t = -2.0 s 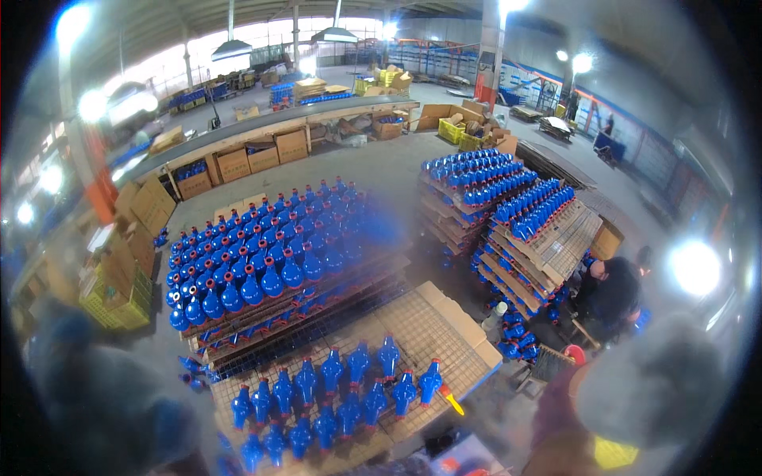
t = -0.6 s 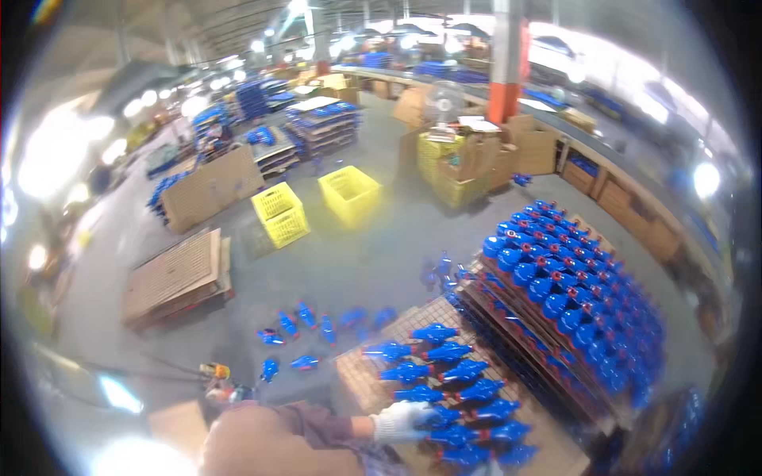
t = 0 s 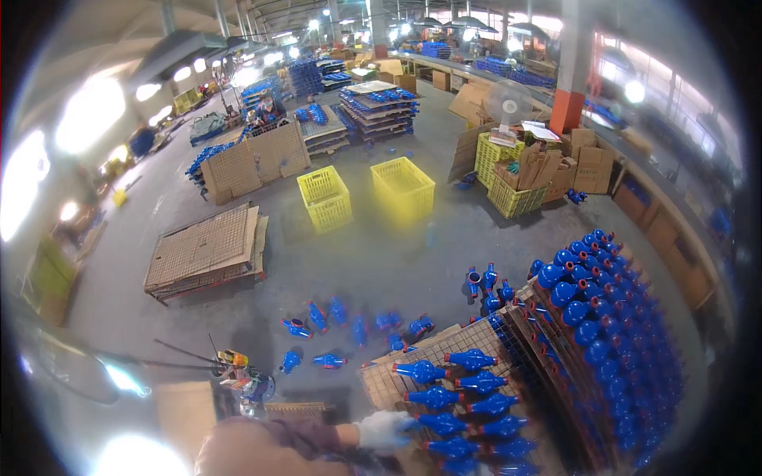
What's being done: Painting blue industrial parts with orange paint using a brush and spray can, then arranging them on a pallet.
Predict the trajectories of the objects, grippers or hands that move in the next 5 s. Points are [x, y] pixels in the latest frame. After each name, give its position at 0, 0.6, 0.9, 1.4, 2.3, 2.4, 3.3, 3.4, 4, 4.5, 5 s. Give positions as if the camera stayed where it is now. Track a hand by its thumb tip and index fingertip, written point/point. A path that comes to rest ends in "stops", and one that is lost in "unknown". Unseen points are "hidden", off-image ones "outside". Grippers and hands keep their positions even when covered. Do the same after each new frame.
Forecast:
blue valve body with orange ends: [472, 359] [472, 359] [472, 359] [481, 363] [500, 322] [499, 322] [495, 318] stops
blue valve body with orange ends: [482, 383] [482, 383] [482, 383] [482, 383] [482, 383] [482, 383] [506, 353] [507, 344] stops
blue valve body with orange ends: [493, 405] [493, 405] [493, 405] [493, 405] [493, 405] [493, 405] [495, 404] [494, 405] [495, 404] [495, 406] [516, 374]
left hand: [407, 440]/[416, 427] [400, 412]/[405, 401] [397, 404]/[405, 396] [462, 375]/[483, 357] [491, 328]/[504, 309] [490, 330]/[505, 309] [490, 360]/[509, 344] [493, 348]/[514, 333] [498, 346]/[515, 332] [478, 416]/[500, 398] [506, 378]/[522, 365]
right hand: [473, 471]/[480, 466] [458, 459]/[463, 454] [437, 465]/[442, 461] [416, 465]/[420, 462] [413, 466]/[416, 463] [415, 464]/[419, 461] [480, 403]/[504, 400] [479, 403]/[504, 400] [481, 401]/[505, 399] [495, 424]/[515, 419] [493, 424]/[514, 422]

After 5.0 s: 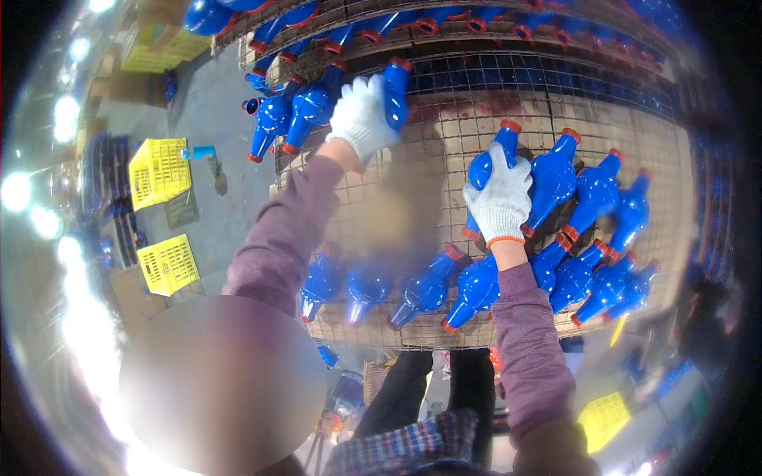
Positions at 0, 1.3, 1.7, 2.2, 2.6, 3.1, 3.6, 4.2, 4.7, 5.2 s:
blue valve body with orange ends: [391, 105] [365, 98] [357, 96] stops
blue valve body with orange ends: [492, 170] [401, 93] [404, 83] stops
blue valve body with orange ends: [552, 177] [552, 177] [555, 174] [488, 78] [454, 78] [450, 79] [462, 79] [455, 77] stops
blue valve body with orange ends: [596, 190] [596, 190] [593, 189] [593, 188] [586, 170] [498, 78] [507, 78] stops
blue valve body with orange ends: [539, 271] [539, 271] [539, 271] [539, 271] [539, 271] [539, 271] [539, 271] [521, 276] [564, 167] [543, 79]
left hand: [391, 126]/[378, 87] [374, 108]/[365, 64] [553, 198]/[549, 148] [490, 107]/[472, 56] [459, 98]/[444, 46] [452, 99]/[446, 47] [467, 94]/[455, 51] [522, 294]/[521, 254] [561, 194]/[560, 136] [544, 99]/[534, 49]
right hand: [474, 187]/[493, 149] [391, 88]/[416, 64] [578, 196]/[601, 168] [574, 192]/[597, 167] [570, 173]/[594, 146] [481, 75]/[510, 56] [588, 133]/[596, 111] [611, 213]/[629, 188] stops

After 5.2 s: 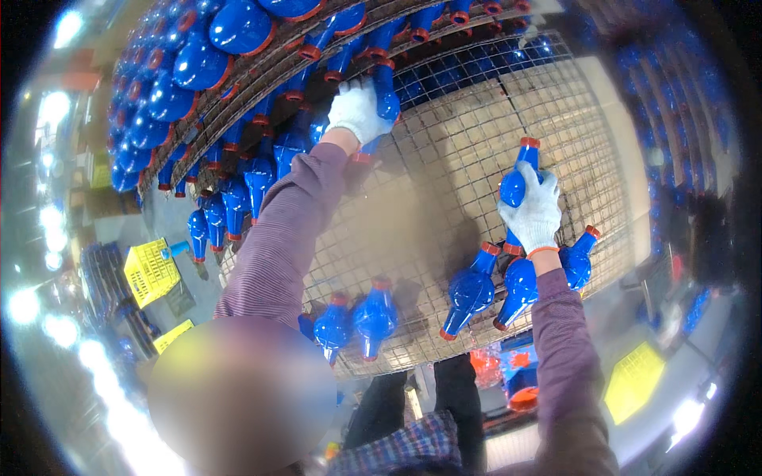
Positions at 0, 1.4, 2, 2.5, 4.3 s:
blue valve body with orange ends: [520, 190] [419, 92] [419, 92] [419, 92] hidden
blue valve body with orange ends: [374, 318] [376, 316] [378, 309] [440, 209] hidden
blue valve body with orange ends: [472, 289] [472, 289] [473, 274] [546, 166] hidden
left hand: [390, 123]/[363, 79] [379, 310]/[365, 283] [385, 326]/[361, 295] [455, 237]/[430, 186] [347, 286]/[333, 261]
right hand: [507, 205]/[522, 164] [472, 261]/[485, 233] [455, 285]/[486, 246] [533, 175]/[550, 142] [496, 53]/[514, 29]

